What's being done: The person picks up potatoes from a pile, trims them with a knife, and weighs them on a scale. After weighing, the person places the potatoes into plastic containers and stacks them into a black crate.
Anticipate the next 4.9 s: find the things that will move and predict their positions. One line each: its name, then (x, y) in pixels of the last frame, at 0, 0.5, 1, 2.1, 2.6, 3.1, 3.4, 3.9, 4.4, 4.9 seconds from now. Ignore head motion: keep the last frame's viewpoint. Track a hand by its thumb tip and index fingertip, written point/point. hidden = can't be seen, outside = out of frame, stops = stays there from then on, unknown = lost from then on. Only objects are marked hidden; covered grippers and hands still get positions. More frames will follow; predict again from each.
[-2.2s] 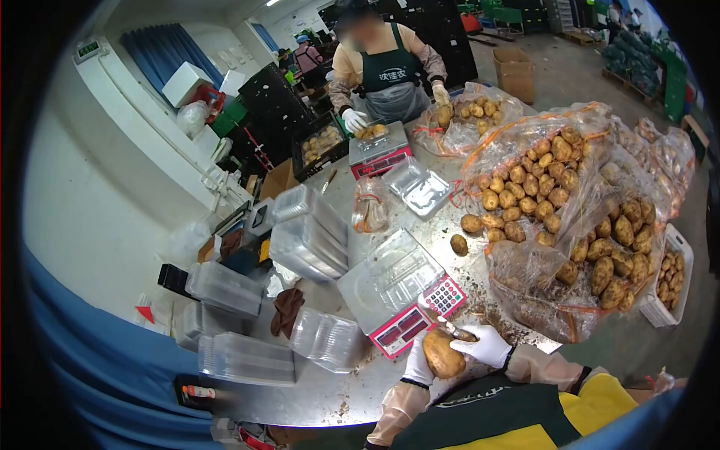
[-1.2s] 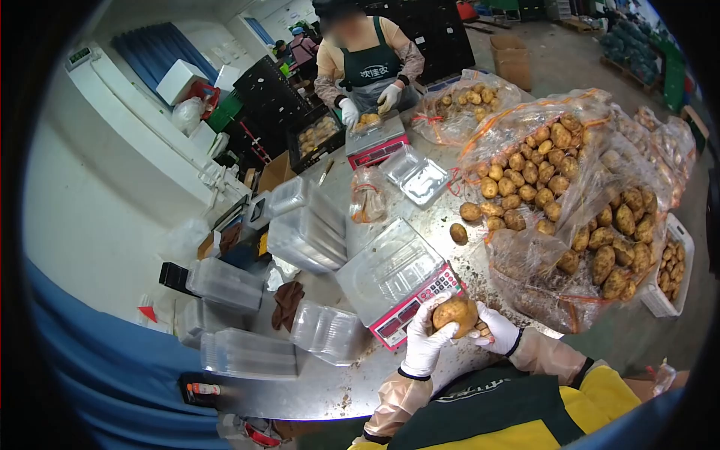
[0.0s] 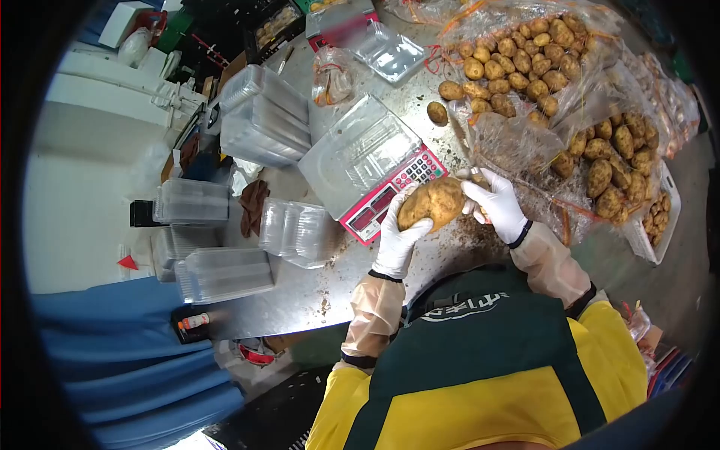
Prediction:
small knife: (477, 180) (437, 217) (441, 183) (479, 58) (466, 57) (422, 131) (417, 160) (448, 176) (451, 180) (439, 93)
large oval potato: (432, 204) (406, 200) (348, 156) (360, 159) stops
small elongated potato: hidden hidden hidden (470, 64) (462, 68) (426, 156) (418, 184) (439, 197) (392, 144) (382, 133)
left hand: (432, 222)/(413, 188) (413, 216)/(386, 194) (359, 162)/(323, 155) (315, 187)/(320, 187) (312, 183)/(315, 181) (411, 157)/(396, 140) (404, 185)/(391, 165) (441, 203)/(415, 172) (396, 149)/(357, 122) (284, 194)/(280, 184)
right hand: (465, 188)/(459, 176) (443, 228)/(437, 207) (449, 208)/(445, 195) (483, 75)/(490, 69) (460, 63)/(466, 66) (434, 166)/(429, 136) (433, 195)/(426, 161) (456, 205)/(448, 181) (463, 188)/(451, 177) (435, 118)/(431, 111)

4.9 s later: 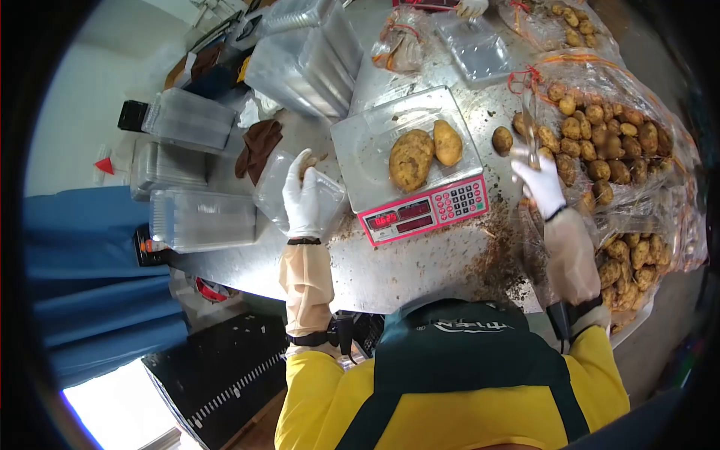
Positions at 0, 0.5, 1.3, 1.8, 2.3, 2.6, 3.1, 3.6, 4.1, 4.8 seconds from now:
small knife: (532, 141) (464, 69) (463, 182) (474, 134) (483, 77) (487, 41) (481, 289) (570, 281) (636, 268) (605, 260)
large oval potato: (412, 160) (412, 160) (392, 184) (287, 325) hidden hidden hidden hidden hidden hidden
small elongated potato: (447, 143) (447, 143) (442, 171) (313, 340) hidden hidden hidden hidden hidden hidden
clear plastic clamshell container: (416, 141) (415, 140) (411, 175) (301, 326) (336, 365) (350, 358) hidden hidden hidden hidden
clear plastic clamshell container: hidden hidden hidden hidden hidden (296, 211) (296, 211) (303, 201) (286, 168) (476, 182)
left hand: (310, 169)/(307, 153) (379, 195)/(395, 191) (368, 216)/(367, 212) (278, 348)/(277, 333) (332, 382)/(335, 374) (322, 356)/(321, 358) (302, 242)/(295, 229) (319, 221)/(321, 218) (320, 224)/(316, 212) (508, 232)/(521, 213)
right hand: (516, 163)/(513, 152) (449, 83)/(446, 78) (457, 199)/(454, 190) (499, 74)/(484, 61) (425, 128)/(395, 117) (490, 19)/(474, 22) (478, 312)/(478, 302) (531, 314)/(534, 305) (645, 270)/(643, 264) (622, 277)/(624, 269)

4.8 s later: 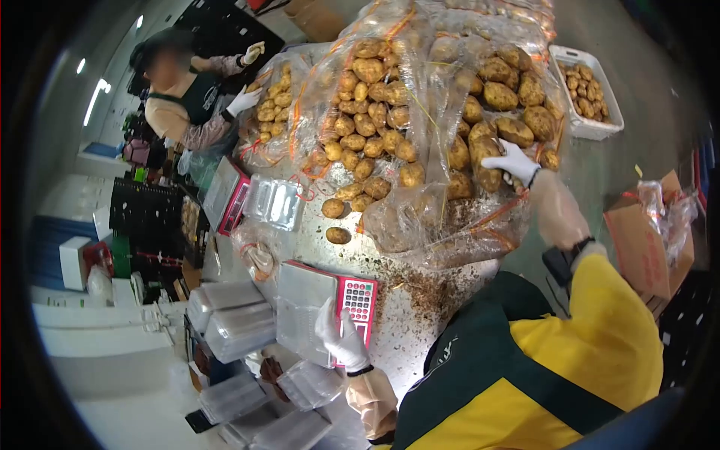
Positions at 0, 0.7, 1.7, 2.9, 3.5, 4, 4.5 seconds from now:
small knife: (425, 213) (370, 285) (370, 311) (364, 301) (367, 306) (369, 321) (371, 324)
large rough potato: (486, 161) (351, 318) (351, 322) (346, 324) (353, 317) stops
left hand: (343, 314)/(330, 303) (380, 321)/(338, 309) (368, 325)/(332, 321) (367, 320)/(330, 323) (334, 331)/(347, 307) (333, 319)/(349, 297) (329, 324)/(353, 298)
right hand: (484, 163)/(487, 146) (390, 300)/(388, 291) (391, 317)/(382, 303) (386, 305)/(390, 301) (387, 304)/(390, 298) (390, 315)/(391, 310) (395, 318)/(395, 314)

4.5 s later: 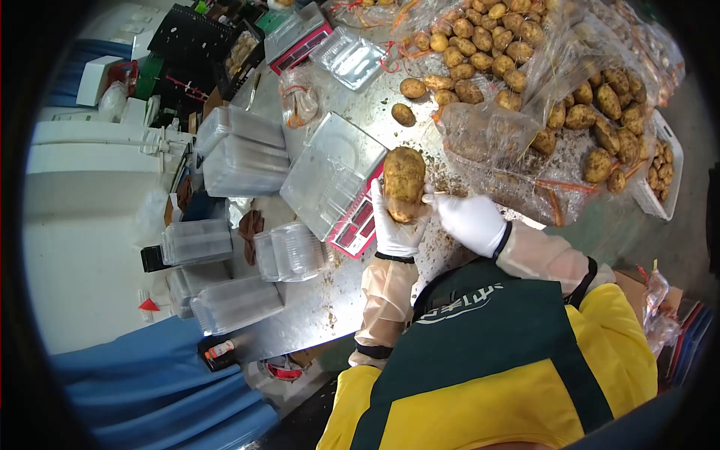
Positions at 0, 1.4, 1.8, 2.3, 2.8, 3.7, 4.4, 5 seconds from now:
small knife: (416, 207) (416, 193) (462, 147) (475, 46) (552, 54) (692, 119) (458, 27) hidden
large rough potato: (404, 183) (403, 179) (328, 180) (325, 192) stops
clear potato sack with orange stripes: (484, 39) (484, 39) (484, 39) (484, 39) (484, 39) (484, 39) (484, 39) (488, 16)
left hand: (374, 182)/(411, 170) (421, 200)/(387, 158) (348, 184)/(307, 164) (327, 196)/(308, 185) (323, 196)/(308, 188) (376, 179)/(360, 159) (392, 175)/(382, 159) (386, 169)/(379, 158)
right hand: (445, 213)/(447, 209) (449, 203)/(449, 197) (476, 167)/(479, 165) (485, 60)/(489, 60) (460, 51)/(463, 36) (666, 111)/(676, 114) (466, 32)/(465, 31) outside

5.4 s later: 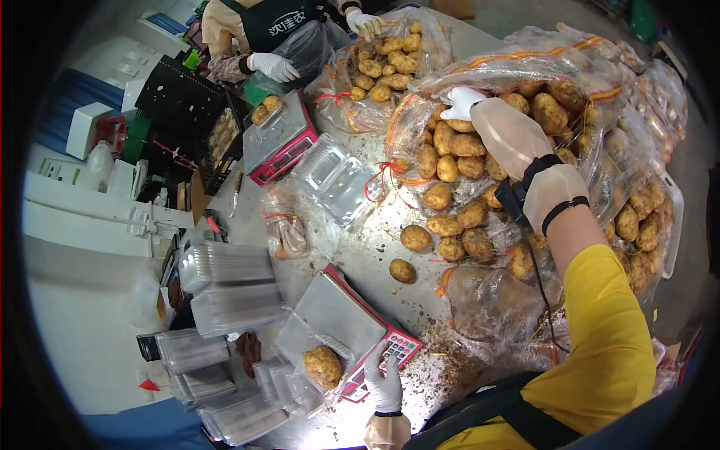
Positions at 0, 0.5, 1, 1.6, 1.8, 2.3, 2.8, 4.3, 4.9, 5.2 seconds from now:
small knife: hidden hidden hidden hidden hidden (527, 322) (464, 408) (389, 384) (393, 366) (359, 369)
small round potato: hidden hidden hidden hidden (487, 142) (503, 335) (414, 402) (323, 370) (310, 374) (303, 377)
left hand: (391, 358)/(384, 345) (396, 356)/(389, 343) (395, 357)/(389, 344) (402, 357)/(395, 343) (397, 370)/(390, 356) (437, 405)/(410, 376) (379, 404)/(396, 384) (307, 365)/(298, 353) (335, 377)/(309, 362) (317, 374)/(309, 363)
right hand: (444, 118)/(450, 102) (467, 157)/(460, 147) (460, 168)/(468, 162) (512, 125)/(497, 105) (494, 155)/(491, 131) (543, 323)/(498, 349) (448, 423)/(445, 425) (403, 405)/(403, 393) (404, 387)/(404, 378) (370, 386)/(369, 378)

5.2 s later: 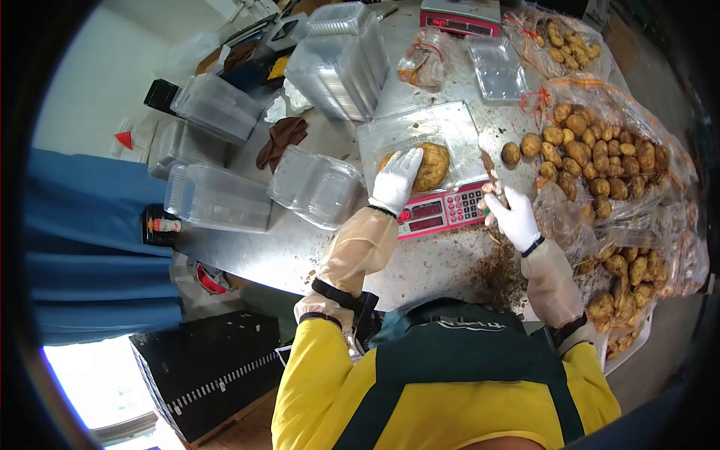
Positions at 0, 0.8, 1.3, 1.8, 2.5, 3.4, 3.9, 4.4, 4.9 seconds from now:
small knife: (492, 175) (456, 99) (463, 152) (421, 245) (394, 261) (421, 265) (511, 289) (581, 304) (626, 313)
clear plastic clamshell container: (416, 152) (415, 159) (415, 169) (395, 201) (326, 380) hidden hidden hidden hidden
large rough potato: (429, 166) (422, 166) (427, 169) (396, 218) (329, 381) hidden hidden hidden hidden
small round potato: (389, 164) (390, 171) (392, 175) (357, 210) (312, 383) hidden hidden hidden hidden
clear plastic clamshell container: hidden (314, 185) (314, 185) (314, 185) (314, 185) (314, 185) (319, 187) (435, 160) (493, 180)
large round potato: hidden hidden hidden hidden hidden hidden (601, 307) (601, 307) (614, 298)
left hand: (414, 168)/(420, 151) (368, 198)/(378, 193) (388, 206)/(383, 204) (362, 230)/(371, 210) (318, 391)/(314, 393) (340, 211)/(340, 202) (306, 203)/(305, 199) (397, 202)/(404, 196) (474, 228)/(493, 201)
right hand: (489, 198)/(486, 193) (445, 103)/(445, 105) (460, 175)/(462, 176) (408, 257)/(410, 240) (396, 279)/(397, 274) (431, 291)/(429, 284) (548, 293)/(553, 287) (604, 302)/(604, 313) (618, 302)/(623, 298)

